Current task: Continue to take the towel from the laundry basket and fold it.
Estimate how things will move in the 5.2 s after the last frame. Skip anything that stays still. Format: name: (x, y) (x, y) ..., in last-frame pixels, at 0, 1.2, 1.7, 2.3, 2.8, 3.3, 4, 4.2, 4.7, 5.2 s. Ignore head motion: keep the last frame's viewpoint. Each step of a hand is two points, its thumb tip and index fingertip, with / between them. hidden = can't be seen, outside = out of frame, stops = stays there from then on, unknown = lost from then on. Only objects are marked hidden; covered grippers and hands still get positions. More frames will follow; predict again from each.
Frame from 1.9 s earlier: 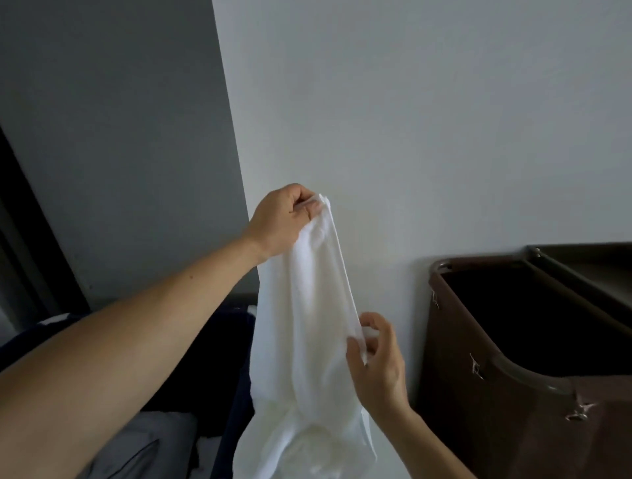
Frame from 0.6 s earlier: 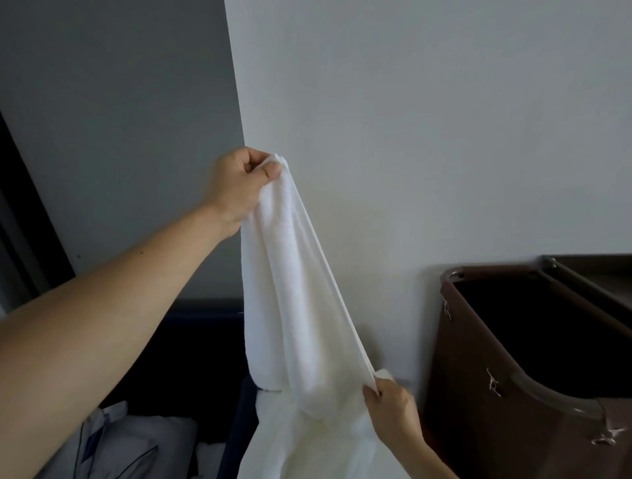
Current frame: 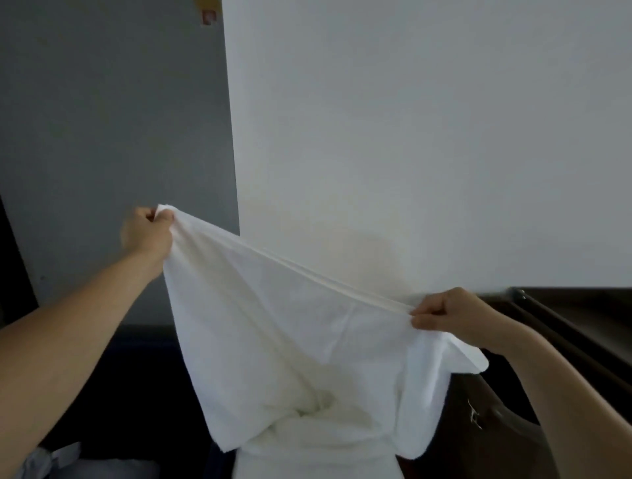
white towel: (311, 351) (341, 442) (318, 390) (322, 406) (320, 462) (333, 475) (308, 463) (269, 434) (275, 331) (319, 430)
left hand: (166, 209)/(162, 215) (346, 369)/(337, 363) (290, 303)/(284, 310) (204, 313)/(205, 315) (266, 367)/(277, 356) (327, 384)/(331, 390) (290, 417)/(291, 399) (258, 362)/(266, 346) (171, 207)/(171, 201) (229, 334)/(223, 325)
right hand: (410, 326)/(412, 324) (343, 361)/(338, 358) (404, 386)/(406, 384) (465, 332)/(465, 328) (394, 386)/(400, 383) (341, 384)/(330, 381) (328, 441)/(297, 392) (299, 455)/(281, 421) (368, 281)/(377, 268) (395, 400)/(399, 389)

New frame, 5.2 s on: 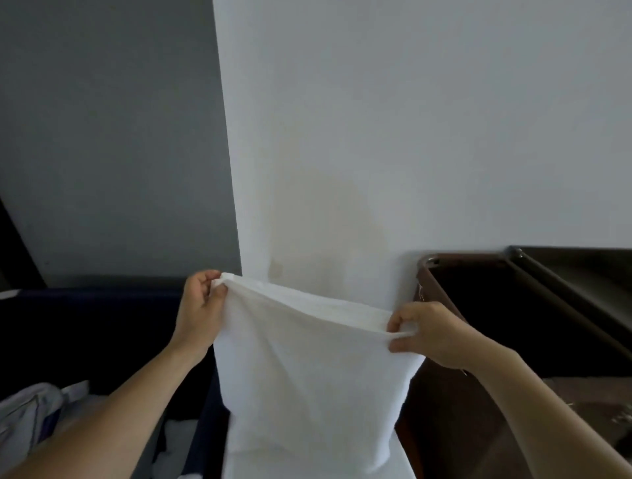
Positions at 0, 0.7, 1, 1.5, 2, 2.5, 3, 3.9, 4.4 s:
white towel: (311, 375) (313, 393) (306, 386) (320, 365) (316, 199) (315, 280) (311, 474) (290, 264) outside
left hand: (221, 284)/(216, 275) (238, 330)/(235, 321) (226, 310)/(237, 309) (225, 297)/(230, 297) (189, 42)/(189, 39) (123, 98)/(123, 92) (169, 325)/(181, 321) (54, 143)/(55, 139) outside/(104, 478)
right hand: (387, 349)/(392, 339) (392, 362)/(405, 365) (395, 353)/(411, 354) (410, 327)/(417, 310) (439, 72)/(440, 67) (499, 106)/(505, 122) (453, 319)/(455, 331) (518, 128)/(525, 140) (497, 444)/(508, 476)

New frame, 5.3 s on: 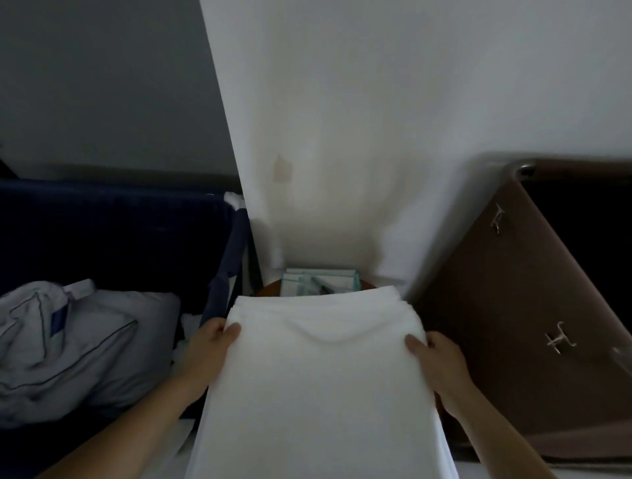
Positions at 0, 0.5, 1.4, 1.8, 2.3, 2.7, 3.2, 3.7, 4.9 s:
white towel: (324, 395) (326, 411) (326, 390) (325, 386) (327, 386) (329, 304) (329, 291) (330, 369) (345, 375)
left hand: (237, 324)/(236, 336) (250, 339)/(227, 316) outside (219, 476)/outside (226, 470)/outside (211, 302)/(219, 311) (211, 361)/(217, 360) (223, 456)/(217, 462) (299, 471)/(282, 409)
right hand: (406, 341)/(411, 349) (396, 343)/(410, 345) outside outside (422, 470)/outside (441, 289)/(446, 309) (456, 319)/(469, 314) (434, 418)/(452, 428) (351, 440)/(368, 386)

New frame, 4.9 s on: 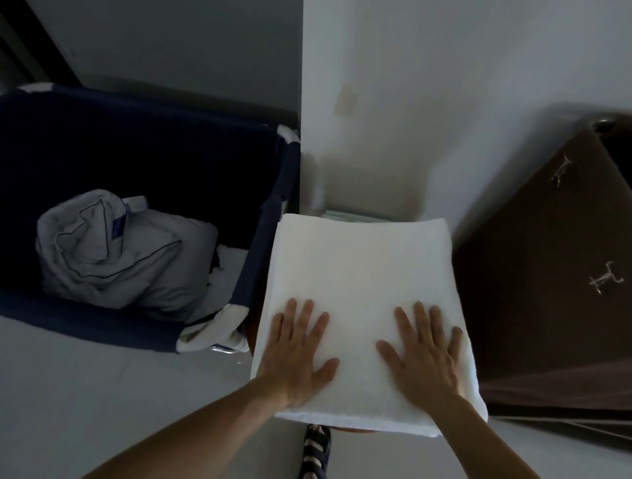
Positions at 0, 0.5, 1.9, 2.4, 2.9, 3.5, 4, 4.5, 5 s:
white towel: (223, 277) (223, 277) (223, 277) (201, 253) (149, 184) (160, 164) (332, 250) (390, 310) (428, 230)
left hand: (336, 358)/(325, 310) (215, 241)/(196, 206) (213, 273)/(214, 258) (191, 265)/(190, 232) (158, 202)/(168, 147) (167, 91)/(131, 64) (218, 32)/(216, 21) (309, 264)/(304, 241) (258, 8)/(264, 30)
right hand: (384, 341)/(402, 307) (261, 242)/(278, 202) (231, 291)/(239, 273) (206, 257)/(208, 248) (159, 173)/(153, 138) (178, 186)/(240, 52) (407, 177)/(420, 179) (322, 349)/(369, 272) (513, 171)/(496, 150)

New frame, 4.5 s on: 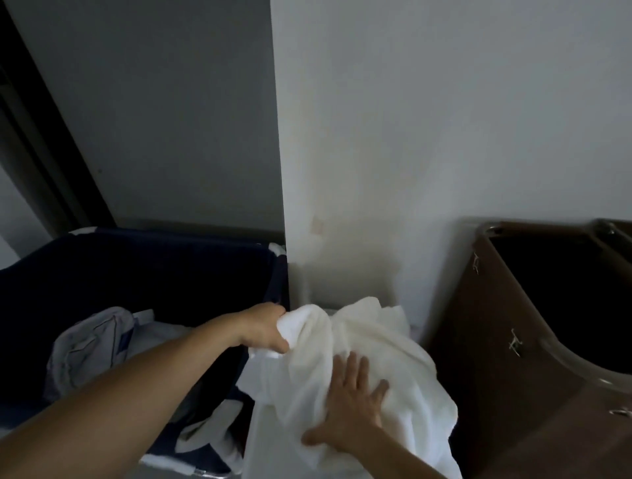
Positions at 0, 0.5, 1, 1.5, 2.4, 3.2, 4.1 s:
white towel: (355, 385) (347, 312) (314, 371) (324, 341) (326, 337) (329, 322) (340, 260)
left hand: (288, 350)/(284, 332) (248, 212)/(251, 221) (306, 236)/(310, 237) (302, 220)/(304, 225) (339, 224)/(338, 230) (360, 145)/(356, 164) outside
right hand: (306, 432)/(341, 357) (391, 276)/(381, 265) (285, 297)/(317, 262) (338, 241)/(347, 277) (337, 224)/(342, 228) (354, 202)/(366, 227) (432, 223)/(446, 244)

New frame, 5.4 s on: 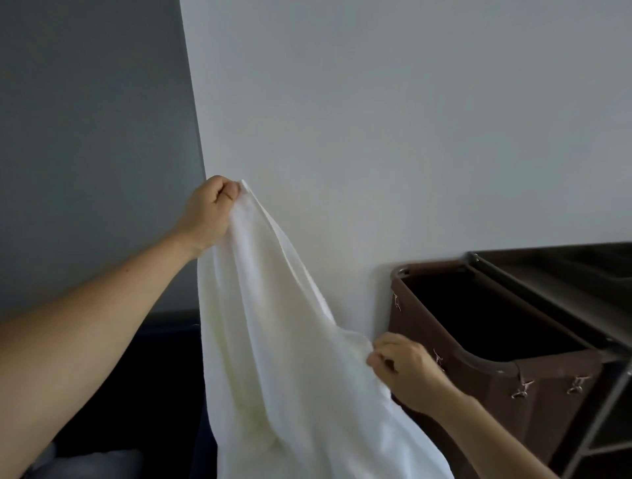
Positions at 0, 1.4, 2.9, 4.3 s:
white towel: (296, 365) (308, 413) (282, 383) (297, 353)
left hand: (233, 182)/(240, 197) (267, 309)/(286, 312) (249, 252)/(250, 265) (225, 246)/(220, 263)
right hand: (370, 356)/(381, 373) (334, 342)/(337, 345) (358, 376)/(369, 365) (432, 301)/(428, 305)

